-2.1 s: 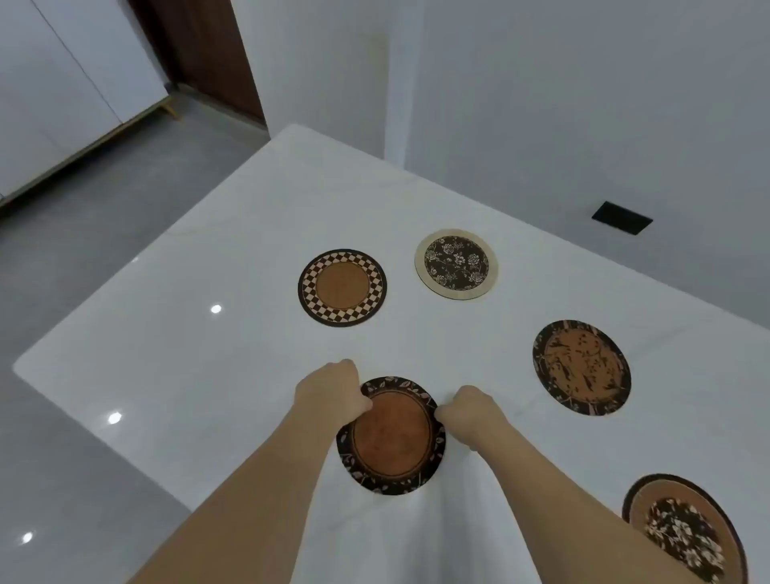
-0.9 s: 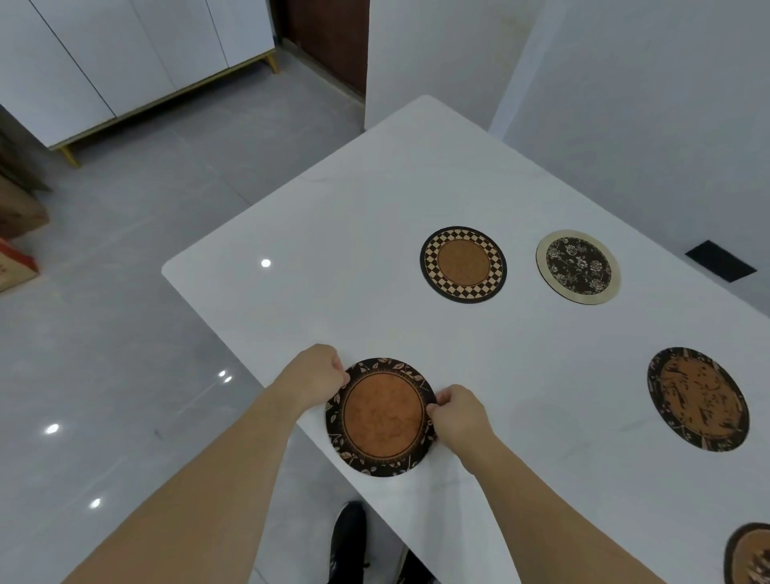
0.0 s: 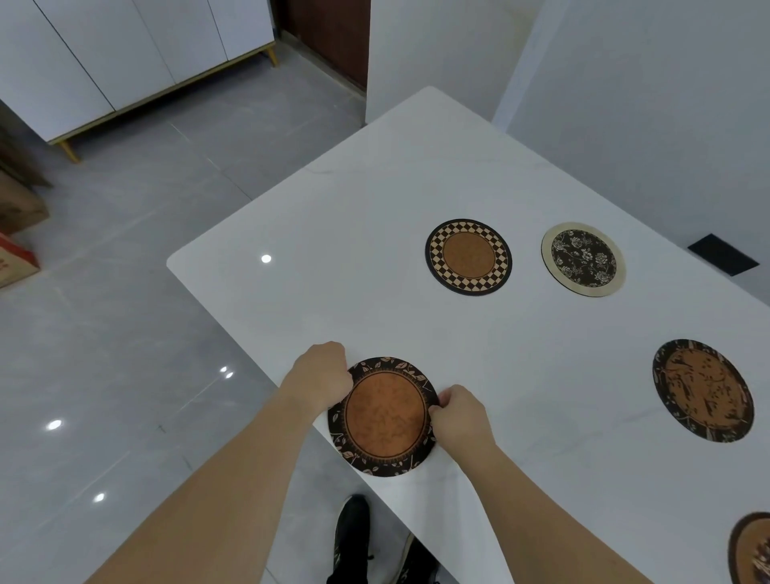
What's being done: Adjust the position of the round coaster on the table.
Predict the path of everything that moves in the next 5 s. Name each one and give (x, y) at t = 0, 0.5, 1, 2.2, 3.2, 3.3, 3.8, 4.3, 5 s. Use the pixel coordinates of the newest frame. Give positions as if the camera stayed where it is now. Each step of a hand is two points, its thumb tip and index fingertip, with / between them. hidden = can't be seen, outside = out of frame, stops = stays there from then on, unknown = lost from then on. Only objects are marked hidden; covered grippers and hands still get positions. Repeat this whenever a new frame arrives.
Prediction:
checkered-rim coaster: (468, 256) (468, 256) (468, 256) (440, 229) (349, 182) stops
left hand: (339, 372)/(339, 372) (385, 300)/(376, 293) (365, 181)/(360, 172) (413, 201)/(403, 196) (324, 151)/(320, 158) (319, 153)/(322, 155) (324, 153)/(327, 150) (324, 153)/(326, 150) (252, 73)/(249, 58)
right hand: (440, 409)/(435, 409) (497, 362)/(500, 343) (470, 259)/(467, 237) (475, 255)/(469, 249) (379, 196)/(383, 203) (379, 195)/(383, 202) (374, 197)/(395, 190) (373, 196)/(393, 191) (349, 107)/(367, 93)

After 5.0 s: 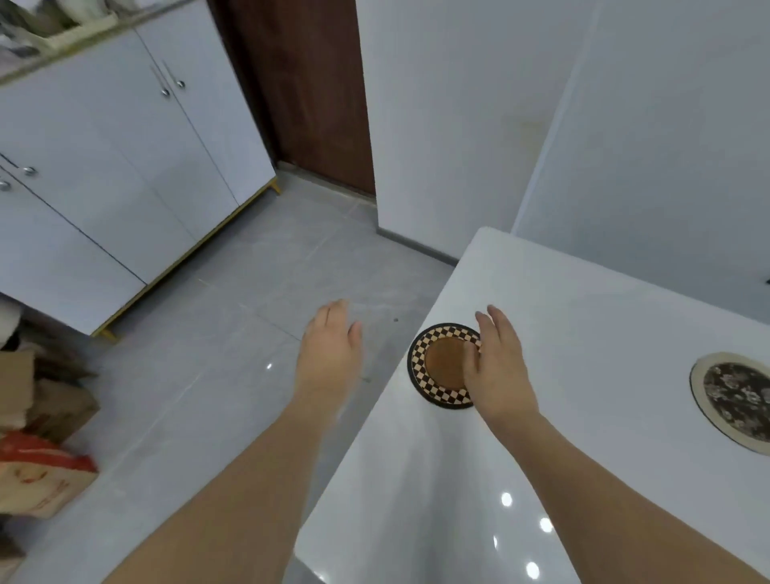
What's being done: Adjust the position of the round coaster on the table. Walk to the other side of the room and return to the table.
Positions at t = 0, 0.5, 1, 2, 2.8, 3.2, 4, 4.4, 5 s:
left hand: (353, 323)/(341, 302) (44, 266)/outside outside outside outside outside outside (551, 16)/(566, 23) (702, 93)/(728, 96)
right hand: (472, 341)/(480, 312) (241, 248)/(237, 153) outside outside outside outside outside (574, 43)/(600, 42) (667, 143)/(698, 156)

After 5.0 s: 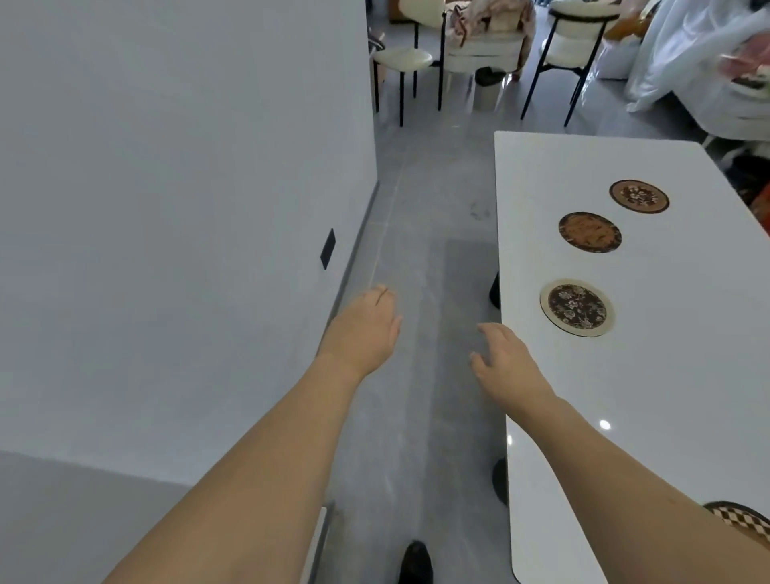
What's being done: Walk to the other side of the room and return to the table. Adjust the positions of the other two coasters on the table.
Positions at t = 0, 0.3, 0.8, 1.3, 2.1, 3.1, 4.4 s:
cream-rimmed floral coaster: (576, 307) (576, 307) (576, 307) (576, 307) (571, 308) (581, 341) (532, 355)
left hand: (395, 317)/(388, 295) (399, 271)/(394, 255) (446, 218)/(443, 210) (551, 221)/(555, 216) (580, 287)/(592, 285) (602, 304)/(596, 305) (561, 311)/(556, 311)
right hand: (476, 354)/(481, 327) (468, 308)/(474, 288) (507, 259)/(514, 248) (588, 279)/(602, 280) (597, 321)/(606, 328) (627, 348)/(620, 354) (581, 360)/(575, 367)

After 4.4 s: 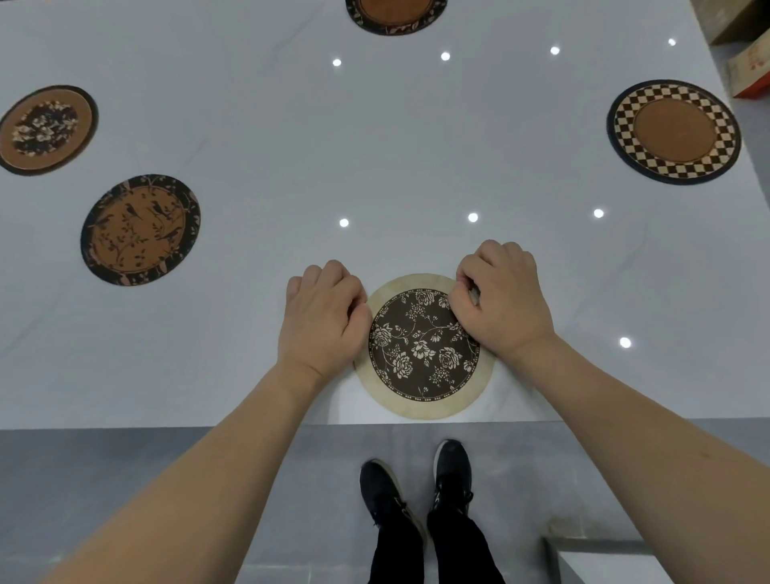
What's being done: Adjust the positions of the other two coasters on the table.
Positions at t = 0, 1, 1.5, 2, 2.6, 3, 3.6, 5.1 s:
cream-rimmed floral coaster: (423, 346) (427, 368) (427, 368) hidden hidden hidden hidden hidden
bird-and-branch patterned coaster: (141, 230) (141, 230) (141, 230) (143, 231) (145, 231) (118, 275) (41, 347) (18, 358)
left hand: (357, 303)/(353, 309) (293, 273)/(298, 262) (77, 231)/(55, 228) (74, 240)/(70, 221) (71, 239)/(72, 225) (23, 270)/(43, 260) outside outside
right hand: (461, 281)/(466, 288) (374, 236)/(374, 218) (191, 198)/(207, 172) (162, 200)/(175, 182) (165, 203)/(177, 183) (136, 221)/(146, 216) (59, 301)/(63, 290) (45, 320)/(54, 303)

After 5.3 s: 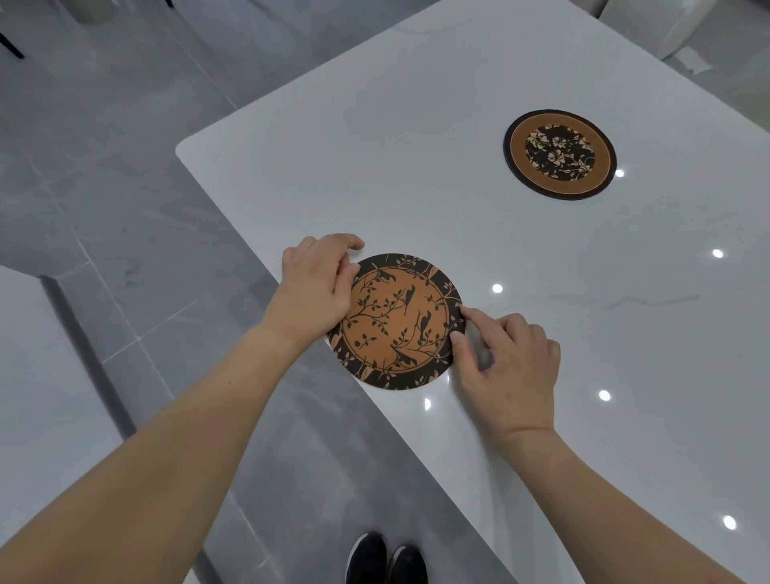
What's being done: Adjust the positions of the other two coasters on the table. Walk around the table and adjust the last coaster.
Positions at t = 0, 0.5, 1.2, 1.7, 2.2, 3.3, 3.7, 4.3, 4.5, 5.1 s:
bird-and-branch patterned coaster: (395, 320) (392, 317) (391, 314) (403, 288) stops
left hand: (349, 260)/(361, 243) (345, 261)/(354, 242) (337, 258)/(347, 250) (164, 339)/(147, 304) outside outside outside outside outside outside
right hand: (458, 333)/(463, 309) (457, 330)/(462, 306) (457, 326)/(465, 301) (347, 379)/(357, 304) (32, 337)/(52, 200) outside outside outside outside outside

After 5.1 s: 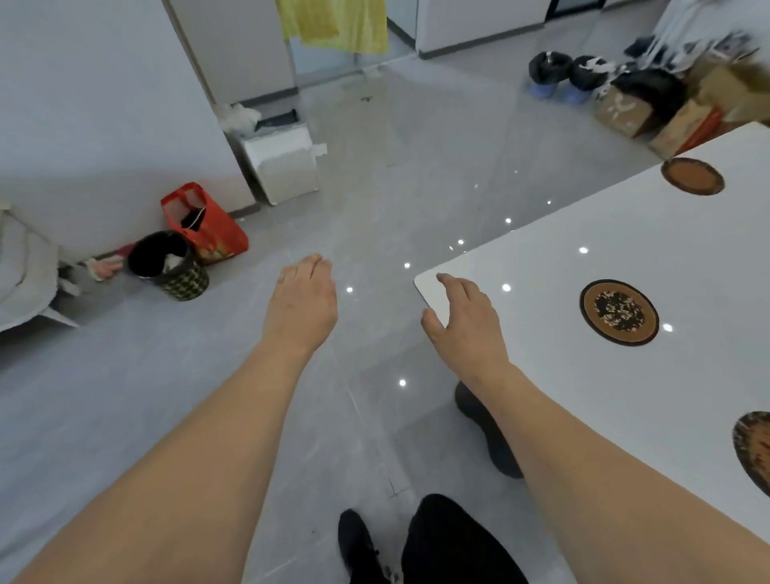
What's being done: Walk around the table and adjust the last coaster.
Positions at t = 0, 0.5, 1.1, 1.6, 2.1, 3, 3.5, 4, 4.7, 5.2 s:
orange-ringed coaster with floral center: (620, 312) (620, 312) (620, 312) (620, 312) (620, 312) (615, 310) (612, 303) (592, 281) (565, 255) (557, 251)
left hand: (324, 285)/(322, 271) (349, 191)/(349, 185) (389, 116)/(393, 116) (452, 86)/(458, 86) (539, 101)/(548, 105) (637, 275)/(641, 263) (630, 263)/(631, 260) (613, 245)/(611, 240) (588, 221)/(588, 215) (581, 217)/(579, 214)
right hand: (431, 312)/(441, 279) (429, 225)/(443, 206) (438, 154)/(459, 144) (486, 128)/(509, 126) (543, 146)/(568, 153) (596, 308)/(600, 297) (592, 300)/(596, 292) (584, 279)/(591, 285) (554, 254)/(556, 259) (548, 250)/(547, 255)

